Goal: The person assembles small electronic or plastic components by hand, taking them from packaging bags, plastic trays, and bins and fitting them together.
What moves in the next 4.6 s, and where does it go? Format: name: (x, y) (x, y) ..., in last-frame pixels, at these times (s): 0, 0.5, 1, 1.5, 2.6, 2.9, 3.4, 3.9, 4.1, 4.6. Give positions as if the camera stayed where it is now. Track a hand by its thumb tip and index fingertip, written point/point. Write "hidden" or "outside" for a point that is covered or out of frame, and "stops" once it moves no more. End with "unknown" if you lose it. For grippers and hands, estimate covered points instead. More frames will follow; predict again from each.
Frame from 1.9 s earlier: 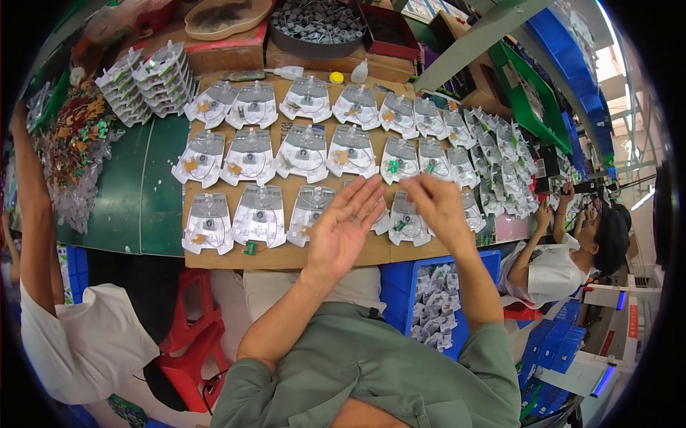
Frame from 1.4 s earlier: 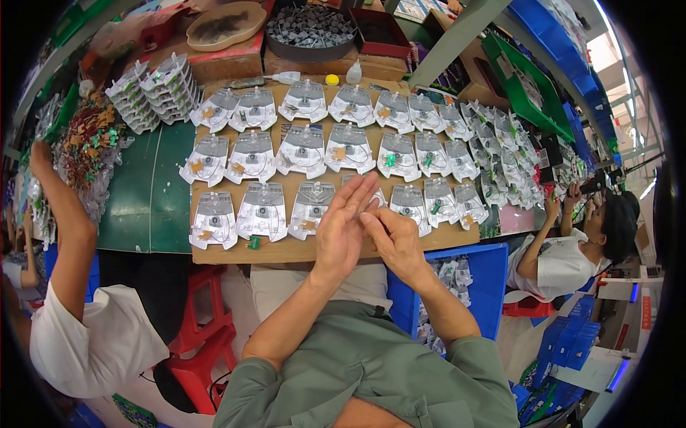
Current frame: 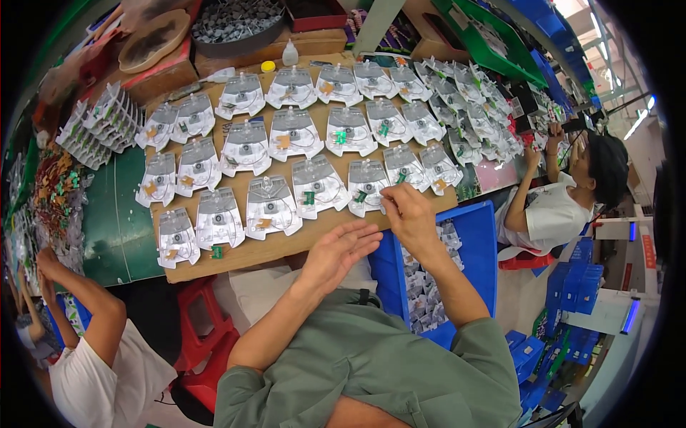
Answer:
bunch of tiny metal springs: hidden hidden (341, 234) (324, 235) (302, 231) (303, 230) (308, 222) (310, 217) (305, 211) (293, 197)
left hand: (356, 234)/(366, 223) (361, 230)/(369, 219) (347, 224)/(356, 208) (317, 220)/(326, 199) (291, 227)/(304, 198) (292, 226)/(306, 197) (299, 223)/(308, 197) (304, 226)/(308, 194) (299, 223)/(305, 195) (284, 202)/(293, 184)
right hand: (389, 200)/(389, 194) (379, 197)/(381, 195) (379, 209)/(383, 201) (338, 254)/(338, 246) (317, 229)/(318, 240) (314, 232)/(310, 235) (324, 227)/(319, 215) (321, 216)/(319, 229) (318, 210)/(318, 206) (300, 192)/(302, 189)

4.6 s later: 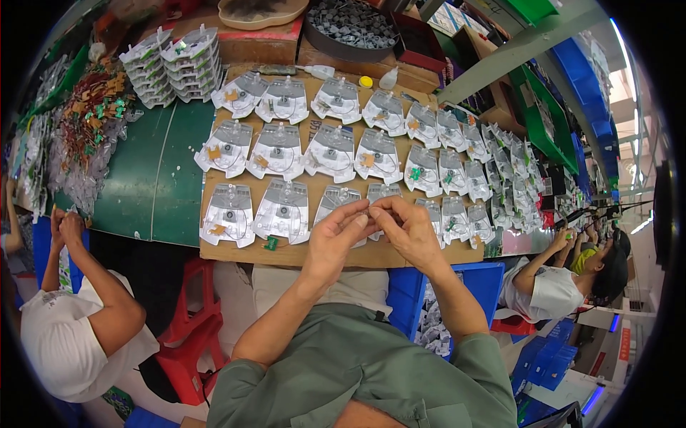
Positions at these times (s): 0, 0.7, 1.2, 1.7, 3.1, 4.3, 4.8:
bunch of tiny metal springs: (367, 214) (372, 233) (368, 233) (367, 220) hidden hidden hidden
left hand: (360, 216)/(367, 202) (366, 228)/(377, 238) (361, 232)/(373, 234) (360, 216)/(373, 217) (376, 186)/(388, 179) (329, 179)/(342, 161) (330, 204)/(350, 191)
right hand: (377, 212)/(375, 209) (392, 174)/(393, 170) (381, 164)/(388, 167) (380, 227)/(380, 215) (394, 118)/(393, 116) (342, 203)/(340, 187) (349, 106)/(346, 100)

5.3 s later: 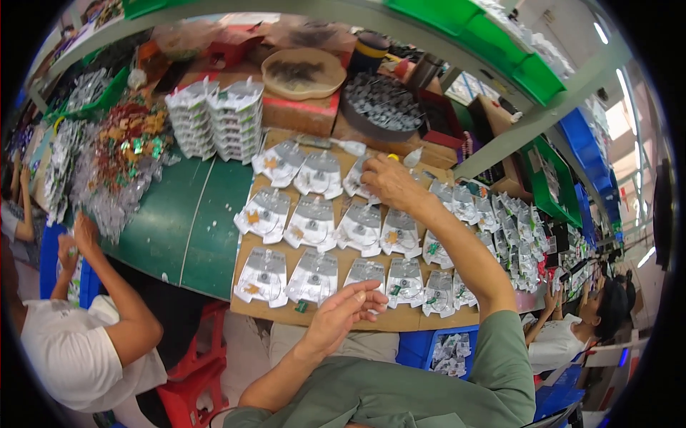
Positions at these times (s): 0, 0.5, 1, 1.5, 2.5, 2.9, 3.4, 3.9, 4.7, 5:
pinch of tiny metal springs: hidden hidden (433, 118) (424, 155) (382, 278) (362, 316) (356, 330) (344, 303) (355, 306) (355, 308)
left hand: (360, 297)/(376, 286) (382, 314)/(394, 306) (393, 311)/(403, 304) (389, 248)/(394, 233) (377, 278)/(388, 274) (358, 312)/(368, 305) (352, 331)/(359, 321) (341, 307)/(349, 293) (349, 309)/(354, 294) (349, 311)/(358, 299)
right hand: (368, 187)/(366, 182) (435, 127)/(428, 118) (435, 121)/(433, 114) (396, 263)/(392, 249) (397, 276)/(396, 265) (378, 247)/(377, 238) (361, 237)/(359, 232) (375, 258)/(375, 250) (365, 310)/(368, 304) (363, 312)/(363, 312)

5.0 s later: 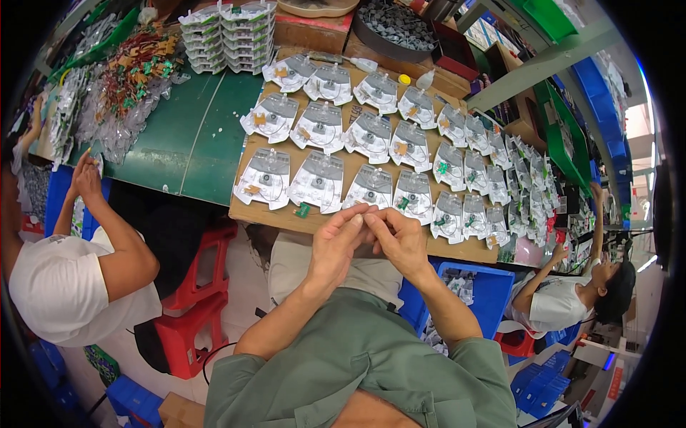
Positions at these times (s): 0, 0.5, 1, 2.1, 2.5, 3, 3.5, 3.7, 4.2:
pinch of tiny metal springs: (362, 216) (362, 224) hidden (326, 221) hidden hidden hidden hidden hidden
left hand: (356, 217)/(366, 208) (358, 223)/(367, 224) (369, 232)/(373, 227) (326, 225)/(337, 222) (329, 225)/(341, 214) (315, 210)/(335, 194) (341, 230)/(358, 222) unknown
right hand: (370, 219)/(371, 221) (381, 220)/(384, 213) (379, 207)/(372, 199) (341, 211)/(335, 201) (331, 195)/(322, 186) (329, 237)/(326, 223) (330, 134)/(325, 126) (330, 138)/(324, 133) (341, 129)/(334, 117)

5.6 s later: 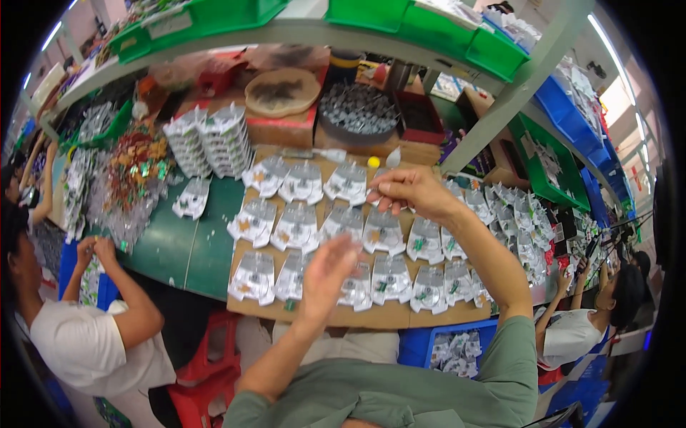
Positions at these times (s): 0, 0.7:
left hand: (347, 258)/(346, 242) (318, 255)/(323, 253)
right hand: (377, 184)/(366, 184) (331, 259)/(329, 245)

